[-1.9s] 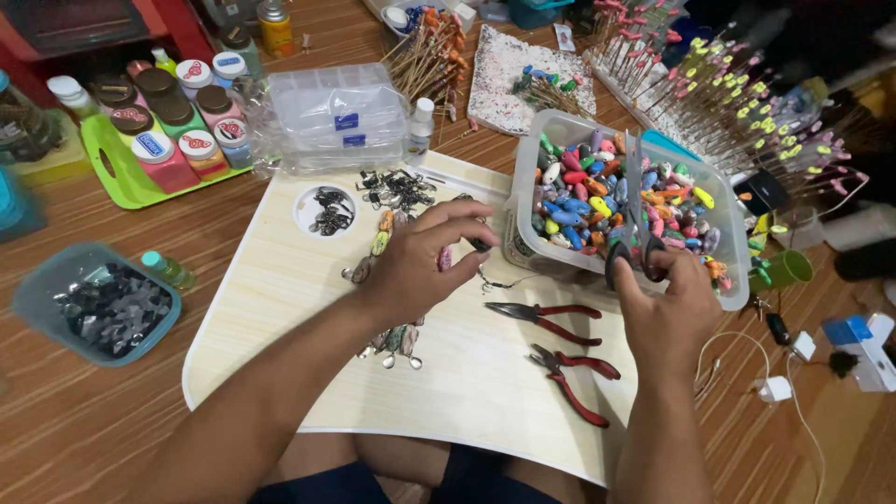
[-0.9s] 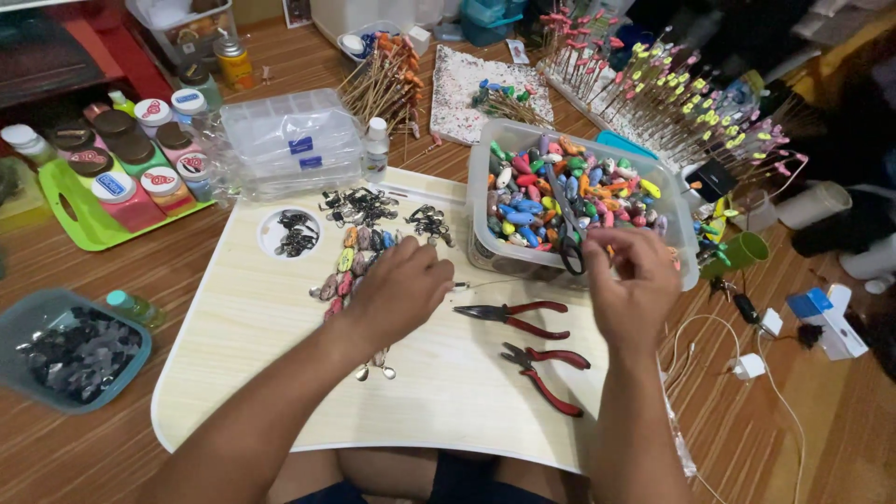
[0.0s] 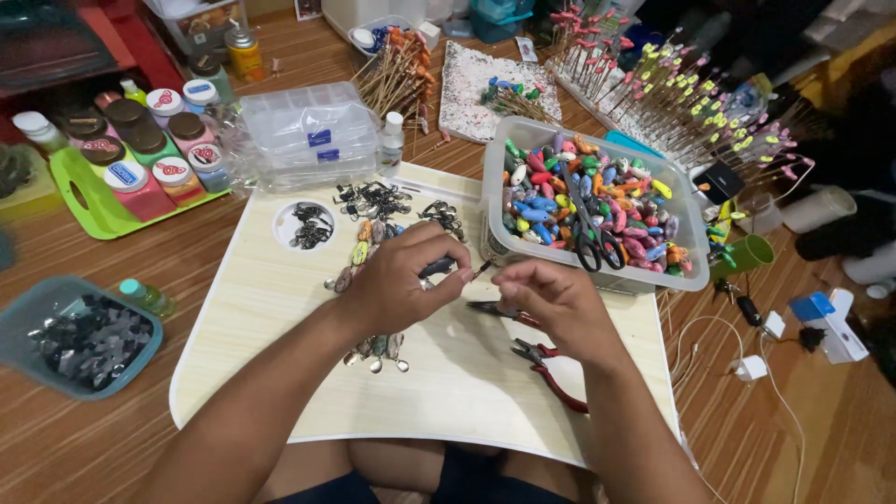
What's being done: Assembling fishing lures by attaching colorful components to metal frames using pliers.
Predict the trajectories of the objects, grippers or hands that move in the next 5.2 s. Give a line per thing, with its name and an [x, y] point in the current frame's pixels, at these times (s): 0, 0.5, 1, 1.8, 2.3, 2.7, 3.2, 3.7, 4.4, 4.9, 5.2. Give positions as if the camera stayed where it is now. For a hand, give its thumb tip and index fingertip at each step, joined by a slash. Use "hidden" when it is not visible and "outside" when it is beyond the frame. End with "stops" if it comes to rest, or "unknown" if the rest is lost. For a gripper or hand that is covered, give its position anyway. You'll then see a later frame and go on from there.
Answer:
black lure body: [437, 266] [437, 260] [437, 253] [456, 241] [456, 241] [466, 256] [477, 270] [477, 270] [476, 275] [471, 288] [463, 292]
wire frame with hook and blade: [484, 267] [478, 267] [495, 276] hidden hidden [477, 280] [482, 287] hidden hidden [460, 319] [448, 329]
left hand: [468, 273]/[466, 273] [465, 269]/[462, 266] [454, 258]/[469, 244] [446, 241]/[460, 208] [434, 246]/[453, 215] [445, 256]/[469, 235] [459, 271]/[483, 256] [460, 270]/[483, 252] [460, 275]/[481, 258] [458, 280]/[472, 269] [450, 280]/[460, 274]
right hand: [503, 292]/[496, 282] [525, 262]/[522, 253] [604, 267]/[610, 261] [483, 282]/[487, 267] [481, 293]/[487, 278] [481, 293]/[487, 281] [486, 297]/[494, 286] [486, 295]/[493, 288] [486, 299]/[490, 288] [466, 299]/[468, 294] [462, 304]/[461, 296]

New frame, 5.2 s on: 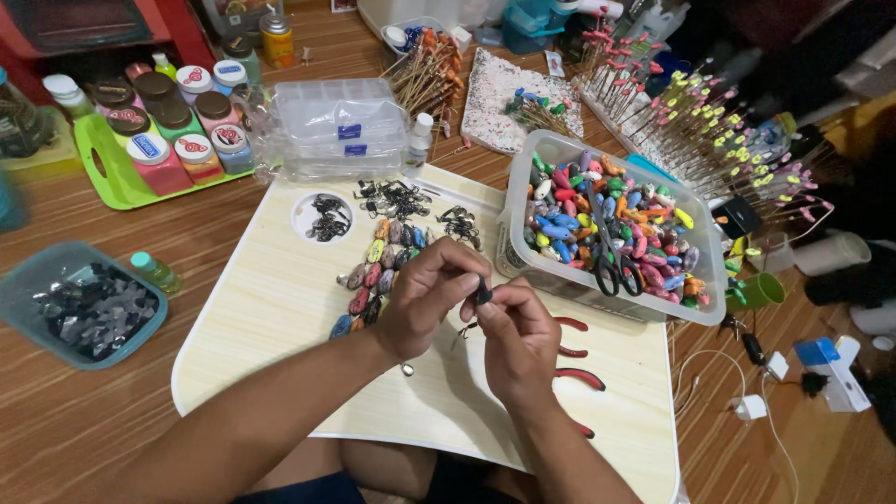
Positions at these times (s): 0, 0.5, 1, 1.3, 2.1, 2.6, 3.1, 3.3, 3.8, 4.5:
black lure body: [482, 293] [481, 286] [475, 273] [470, 258] [478, 266] [487, 257] [486, 279] [483, 276] [481, 290] [475, 284]
wire frame with hook and blade: [468, 328] [467, 326] [476, 331] [463, 332] [465, 346] [482, 323] [512, 279] [499, 287] [466, 306] [454, 288]
left hand: [470, 280]/[480, 274] [473, 281]/[481, 275] [466, 263]/[488, 255] [459, 249]/[485, 238] [484, 290]/[478, 255] [492, 270]/[484, 246] [497, 283]/[504, 271] [493, 278]/[501, 267] [499, 307]/[501, 280] [491, 295]/[493, 285]
right hand: [479, 304]/[479, 296] [486, 305]/[486, 297] [477, 306]/[481, 291] [471, 309]/[470, 293] [469, 308]/[471, 291] [484, 286]/[485, 281] [545, 287]/[547, 278] [578, 279]/[591, 265] [506, 292]/[507, 277] [515, 291]/[513, 287]

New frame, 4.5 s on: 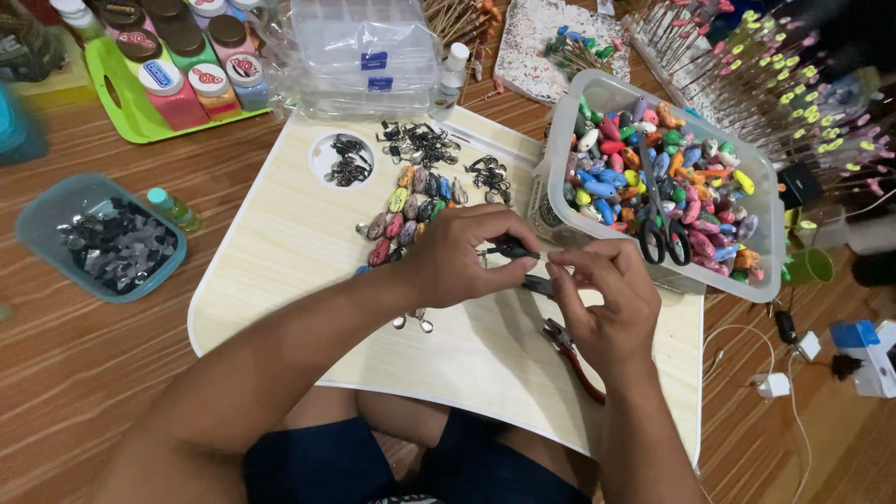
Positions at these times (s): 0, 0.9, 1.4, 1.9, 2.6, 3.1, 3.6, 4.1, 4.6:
black lure body: [514, 249] [507, 261] [499, 263] [506, 272] [501, 263] [501, 263] [516, 267] [557, 249] [560, 262]
wire frame with hook and blade: [489, 252] [478, 251] [479, 258] [479, 263] [477, 254] [476, 252] [492, 270] [528, 242] hidden
left hand: [531, 263]/[534, 252] [525, 282]/[526, 271] [516, 289]/[519, 275] [520, 298]/[526, 288] [517, 287]/[518, 281] [516, 283]/[518, 278] [528, 283]/[541, 252] [522, 233]/[527, 230] [540, 267]/[543, 257]
right hand: [556, 259]/[555, 255] [555, 282]/[547, 289] [555, 285]/[556, 314] [555, 288]/[543, 305] [556, 296]/[551, 302] [557, 301]/[553, 291] [535, 286]/[534, 268] [574, 259]/[576, 243] [557, 267]/[559, 246]

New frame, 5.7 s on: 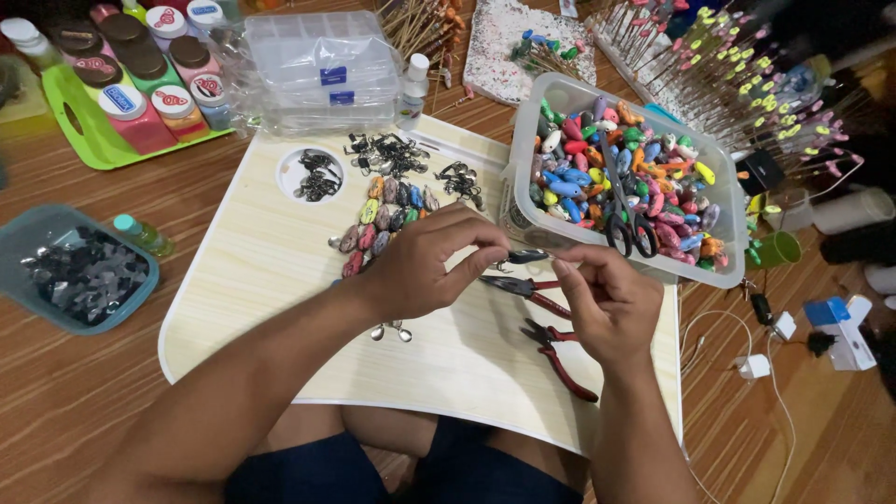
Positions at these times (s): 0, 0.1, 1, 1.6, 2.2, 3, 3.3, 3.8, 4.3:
black lure body: [526, 256] [529, 258] hidden hidden hidden hidden hidden hidden [498, 263]
left hand: [501, 250]/[510, 249] [503, 257]/[513, 250] [515, 268]/[525, 251] [515, 263]/[524, 258] [516, 268]/[520, 259] [516, 262]/[517, 259] [518, 269]/[520, 267] [509, 264]/[513, 256] [508, 270]/[470, 260]
right hand: [561, 262]/[561, 254] [564, 259]/[566, 254] [528, 257]/[524, 253] [538, 262]/[535, 257] [536, 260]/[534, 257] [538, 259]/[537, 256] [531, 258]/[529, 254] [538, 254]/[538, 252] [542, 252]/[536, 245]

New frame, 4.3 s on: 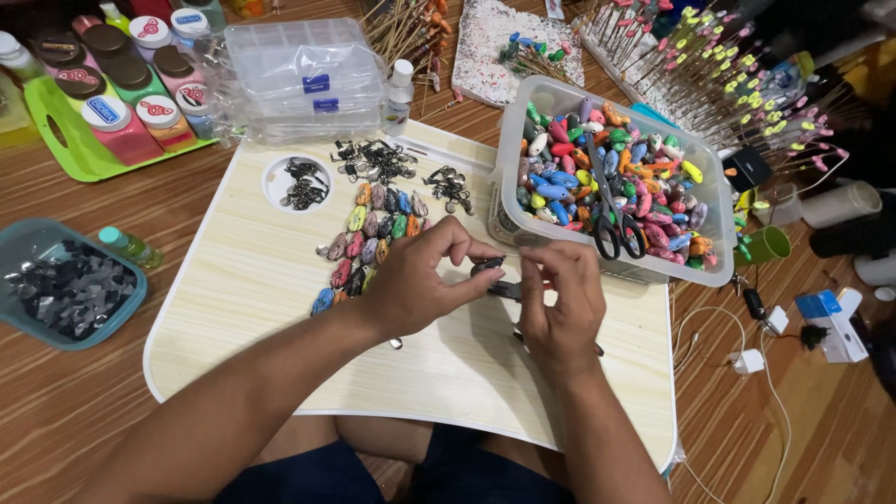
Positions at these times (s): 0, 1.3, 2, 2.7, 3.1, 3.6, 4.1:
black lure body: [484, 266] [485, 248] [480, 241] [492, 273] [485, 281] stops
left hand: [494, 272]/[456, 264] [486, 247]/[461, 238] [478, 239]/[461, 230] [488, 264]/[503, 256] [488, 266]/[489, 266] [484, 262]/[481, 267] [486, 259]/[476, 270]
right hand: [528, 254]/[521, 247] [505, 270]/[503, 267] [504, 265]/[495, 255] [512, 269]/[505, 265] [504, 284]/[500, 275] [500, 294]/[505, 273] [490, 294]/[500, 270]

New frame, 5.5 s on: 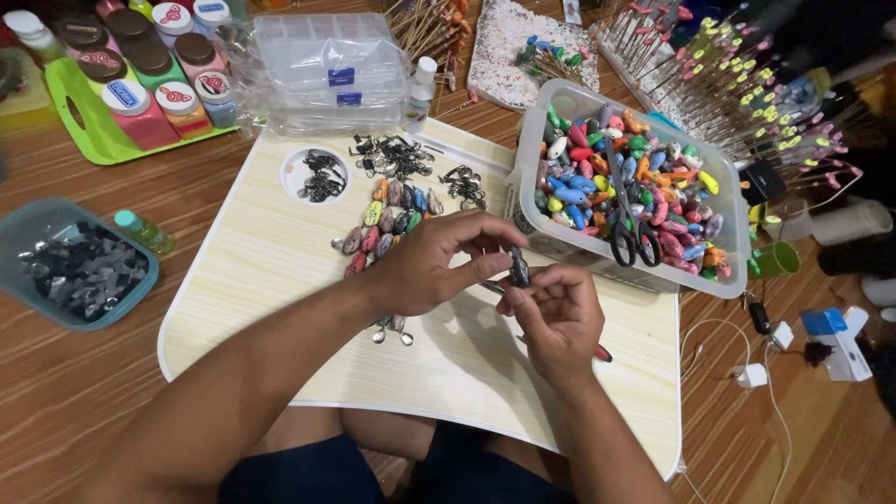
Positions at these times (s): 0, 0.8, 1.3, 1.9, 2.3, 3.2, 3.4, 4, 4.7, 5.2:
black lure body: [518, 267] [513, 262] [501, 252] [502, 257] [503, 260] [501, 261] [500, 259] [492, 248] [480, 213] [491, 227]
wire frame with hook and blade: [504, 255] [486, 259] [475, 262] [506, 233] [505, 237] [499, 238] [498, 239] [487, 230] [466, 223] hidden
red-handled needle-nose pliers: [496, 287] [496, 287] [531, 296] [586, 291] [574, 288] [576, 291] [578, 289] [569, 268] [538, 283] [508, 272]
left hand: [504, 262]/[520, 242] [499, 249]/[521, 239] [504, 283]/[518, 227] [503, 281]/[527, 242] [501, 289]/[520, 259] [506, 288]/[515, 263] [505, 285]/[513, 263] [502, 269]/[500, 250] [488, 253]/[496, 201] [478, 231]/[503, 208]
right hand: [517, 293]/[541, 280] [502, 290]/[534, 262] [555, 322]/[555, 287] [584, 310]/[581, 287] [585, 304]/[579, 281] [589, 309]/[588, 284] [589, 304]/[591, 286] [588, 260]/[597, 254] [545, 314]/[550, 288] [507, 300]/[523, 273]

